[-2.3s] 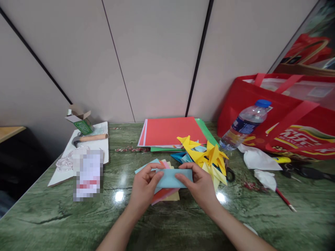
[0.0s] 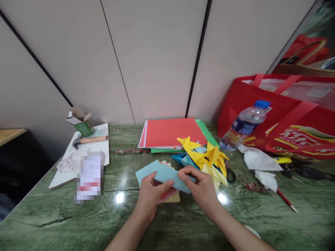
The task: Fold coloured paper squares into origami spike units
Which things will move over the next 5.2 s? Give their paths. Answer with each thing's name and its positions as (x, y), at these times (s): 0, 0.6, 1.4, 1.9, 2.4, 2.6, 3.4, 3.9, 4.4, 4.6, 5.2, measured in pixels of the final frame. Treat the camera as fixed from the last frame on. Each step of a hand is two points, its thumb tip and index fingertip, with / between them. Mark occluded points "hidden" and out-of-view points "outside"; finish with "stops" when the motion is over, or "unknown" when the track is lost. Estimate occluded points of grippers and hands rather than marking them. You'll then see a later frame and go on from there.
light blue origami paper square: (174, 178) (175, 178) (172, 190) (170, 181) (170, 181) (170, 181) (169, 180) (171, 182) (169, 180) (167, 178) (167, 181)
left hand: (177, 181)/(172, 178) (171, 177)/(166, 179) (171, 182)/(175, 180) (165, 176)/(167, 173) (164, 176)/(167, 173) (163, 175)/(166, 173) (163, 176)/(167, 172) (166, 178)/(170, 175) (162, 177)/(167, 174) (160, 175)/(165, 171) (162, 175)/(166, 174)
right hand: (179, 173)/(180, 180) (180, 171)/(181, 177) (173, 180)/(173, 184) (171, 189)/(174, 174) (170, 187)/(173, 184) (170, 187)/(175, 183) (170, 190)/(173, 178) (174, 190)/(174, 179) (173, 186)/(176, 178) (174, 184)/(178, 177) (176, 181)/(176, 182)

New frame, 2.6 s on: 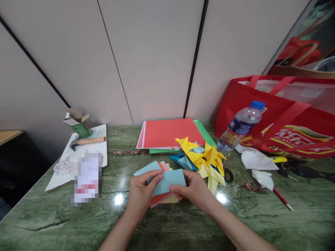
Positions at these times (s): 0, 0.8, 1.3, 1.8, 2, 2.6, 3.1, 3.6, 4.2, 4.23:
left hand: (161, 176)/(165, 173) (162, 177)/(165, 173) (164, 179)/(169, 176) (160, 177)/(166, 174) (159, 176)/(163, 172) (160, 176)/(164, 175) (164, 179)/(167, 178) (172, 186)/(166, 176) (167, 183)/(159, 169) (167, 183)/(159, 168)
right hand: (169, 187)/(173, 184) (169, 191)/(171, 179) (172, 191)/(172, 180) (172, 186)/(174, 179) (172, 185)/(176, 178) (175, 182)/(174, 182) (172, 187)/(168, 180) (175, 181)/(172, 173) (175, 185)/(169, 173) (175, 184)/(169, 173)

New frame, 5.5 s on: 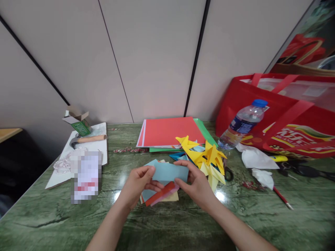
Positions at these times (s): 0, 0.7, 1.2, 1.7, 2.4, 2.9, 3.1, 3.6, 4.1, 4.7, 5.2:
light blue origami paper square: (169, 173) (160, 169) (166, 173) (169, 169) (170, 175) stops
left hand: (158, 167)/(162, 172) (162, 172)/(165, 169) (165, 174)/(165, 163) (163, 172)/(169, 166) (172, 183)/(168, 169) (172, 183)/(170, 171) (173, 183)/(169, 172) (171, 181)/(172, 174) (172, 181)/(170, 177) (172, 181)/(170, 181) (173, 184)/(173, 179)
right hand: (178, 180)/(174, 165) (176, 181)/(169, 169) (170, 186)/(170, 181) (173, 178)/(176, 182) (172, 183)/(170, 177) (174, 179)/(172, 175) (172, 182)/(172, 181) (174, 180)/(175, 177) stops

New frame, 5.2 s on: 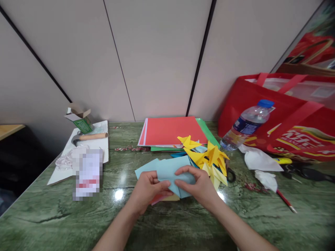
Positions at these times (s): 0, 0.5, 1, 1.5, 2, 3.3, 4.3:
light blue origami paper square: (173, 174) (172, 175) (172, 176) (172, 176) (172, 170) (178, 170) (167, 162)
left hand: (175, 183)/(174, 179) (176, 187)/(175, 187) (175, 188)/(176, 190) (176, 188)/(177, 190) (175, 179)/(175, 178) (176, 178)/(179, 183) (169, 172)/(174, 179)
right hand: (177, 181)/(176, 177) (177, 182)/(176, 178) (177, 184)/(175, 179) (177, 182)/(175, 178) (175, 180)/(177, 165) (174, 180)/(194, 152) (180, 174)/(191, 151)

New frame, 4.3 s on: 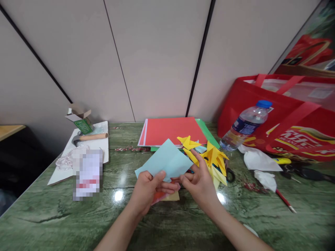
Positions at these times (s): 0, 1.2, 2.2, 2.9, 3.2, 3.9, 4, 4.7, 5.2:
light blue origami paper square: (167, 162) (172, 200) (167, 193) (167, 194) (168, 195) (168, 198) (168, 198) (171, 200) (172, 200)
left hand: (169, 171)/(174, 179) (165, 180)/(158, 192) (167, 175)/(163, 186) (169, 178)/(161, 188) (169, 180)/(160, 189) (170, 181)/(160, 189) (170, 181)/(159, 189) (173, 185)/(167, 193) (174, 185)/(166, 193)
right hand: (180, 173)/(191, 151) (176, 178)/(173, 169) (173, 184)/(168, 177) (172, 187)/(172, 177) (172, 186)/(173, 178) (173, 182)/(171, 181) (172, 186)/(171, 181) stops

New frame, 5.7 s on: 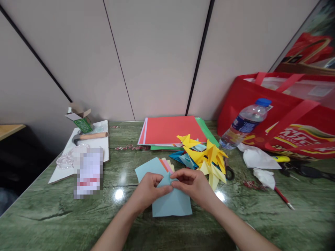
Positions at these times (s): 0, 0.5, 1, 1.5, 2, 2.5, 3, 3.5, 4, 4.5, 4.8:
light blue origami paper square: (172, 199) (172, 200) (170, 202) (174, 209) (175, 205) (172, 200) (172, 201) (173, 199) (172, 199) (173, 202) (168, 196)
left hand: (175, 188)/(161, 192) (174, 188)/(160, 191) (171, 192)/(159, 192) (178, 199)/(170, 200) (176, 193)/(161, 193) (177, 187)/(169, 191) (177, 188)/(172, 192) (177, 186)/(172, 191) (178, 185)/(170, 191) (178, 187)/(170, 192) (172, 181)/(163, 187)
right hand: (171, 184)/(171, 180) (171, 183)/(172, 179) (171, 182)/(172, 184) (176, 172)/(185, 184) (173, 176)/(176, 183) stops

